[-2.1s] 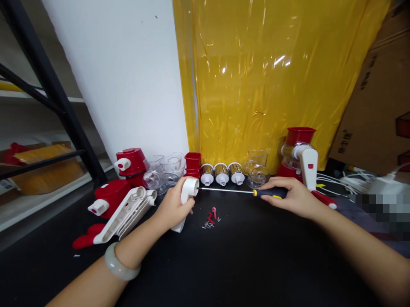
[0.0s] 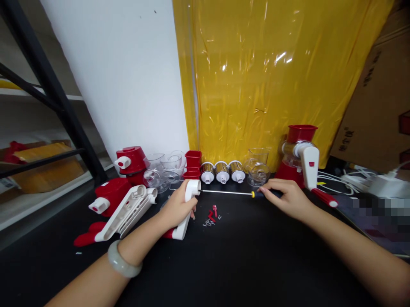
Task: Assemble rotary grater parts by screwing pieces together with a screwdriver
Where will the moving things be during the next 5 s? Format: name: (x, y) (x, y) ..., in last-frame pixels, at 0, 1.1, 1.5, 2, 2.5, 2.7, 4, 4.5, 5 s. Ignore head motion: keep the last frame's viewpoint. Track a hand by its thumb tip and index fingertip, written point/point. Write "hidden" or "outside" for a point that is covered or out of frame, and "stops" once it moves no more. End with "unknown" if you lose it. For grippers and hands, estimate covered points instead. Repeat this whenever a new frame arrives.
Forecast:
right hand: (261, 189)/(261, 196) (264, 189)/(264, 195) (261, 191)/(262, 196) (255, 192)/(265, 207) (257, 191)/(270, 204) (258, 191)/(269, 202) (259, 190)/(270, 206) (262, 188)/(270, 199) (261, 186)/(266, 196)

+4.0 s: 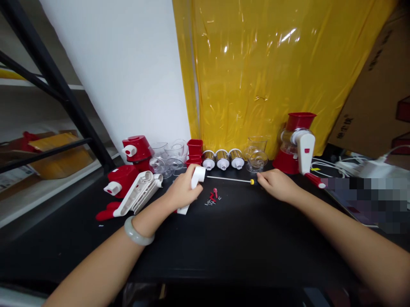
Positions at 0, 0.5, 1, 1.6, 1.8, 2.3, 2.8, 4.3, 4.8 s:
black and yellow screwdriver: (247, 181) (246, 178) (245, 179) (241, 170) (242, 171) (242, 171) (242, 171) (241, 169) (240, 167)
right hand: (255, 175)/(265, 189) (258, 173)/(264, 182) (257, 170)/(261, 179) (270, 152)/(265, 165) (265, 155)/(268, 168) (264, 159)/(266, 167) (265, 158)/(264, 164) (263, 161)/(264, 161) (264, 163)/(265, 158)

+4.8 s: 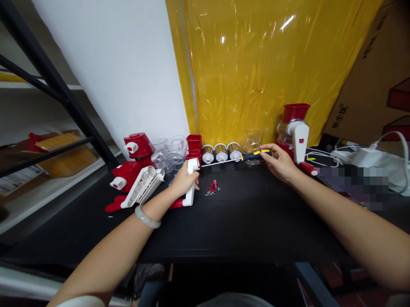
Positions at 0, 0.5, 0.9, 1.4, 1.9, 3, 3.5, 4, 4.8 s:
left hand: (197, 176)/(196, 166) (200, 175)/(197, 168) (206, 172)/(199, 169) (206, 171)/(199, 168) (206, 170)/(198, 168) (199, 159)/(201, 166) (201, 159)/(201, 170) (198, 159)/(200, 168) (207, 166)/(199, 170)
right hand: (260, 154)/(261, 149) (260, 153)/(260, 152) (261, 150)/(261, 159) (259, 152)/(259, 154) (259, 153)/(259, 152) (259, 152)/(257, 158) (258, 153)/(259, 155) (257, 156)/(256, 153) (257, 154)/(257, 160)

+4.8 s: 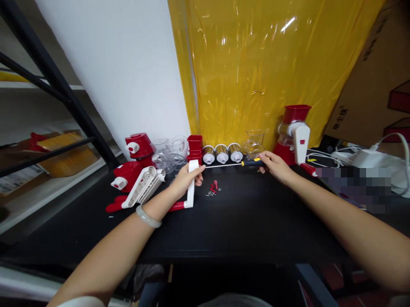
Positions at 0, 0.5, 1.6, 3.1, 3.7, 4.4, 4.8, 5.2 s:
left hand: (208, 166)/(200, 170) (208, 166)/(199, 169) (207, 165)/(198, 169) (198, 157)/(199, 170) stops
right hand: (258, 154)/(257, 161) (258, 156)/(257, 154) (256, 157)/(255, 156) (257, 158)/(258, 151) (256, 153)/(256, 164) (257, 155)/(255, 157) (257, 154)/(259, 165) (256, 156)/(256, 159)

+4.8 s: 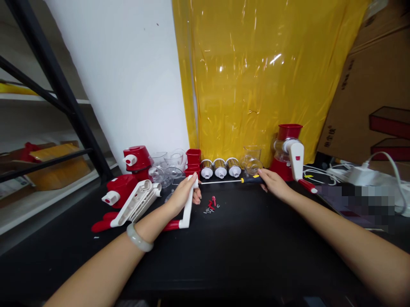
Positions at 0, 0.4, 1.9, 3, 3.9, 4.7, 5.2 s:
right hand: (256, 169)/(259, 180) (256, 171)/(255, 174) (255, 171)/(253, 175) (254, 173)/(254, 173) (257, 172)/(256, 169) (257, 168)/(256, 173) (257, 169)/(256, 167)

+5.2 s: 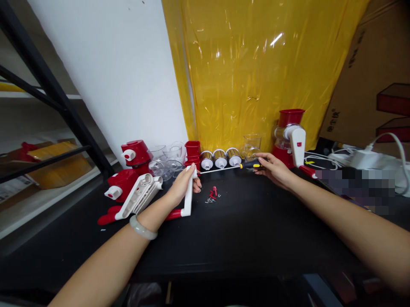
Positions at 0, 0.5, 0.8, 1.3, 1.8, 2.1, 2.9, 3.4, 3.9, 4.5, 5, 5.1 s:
right hand: (257, 158)/(256, 156) (256, 162)/(254, 154) (256, 156)/(255, 157) (257, 158)/(255, 162) (255, 160)/(254, 157) (255, 160)/(255, 158) (256, 158)/(256, 158) (256, 160)/(255, 159) (256, 158)/(254, 162) (256, 163)/(255, 157) (256, 157)/(255, 164) (256, 158)/(255, 163)

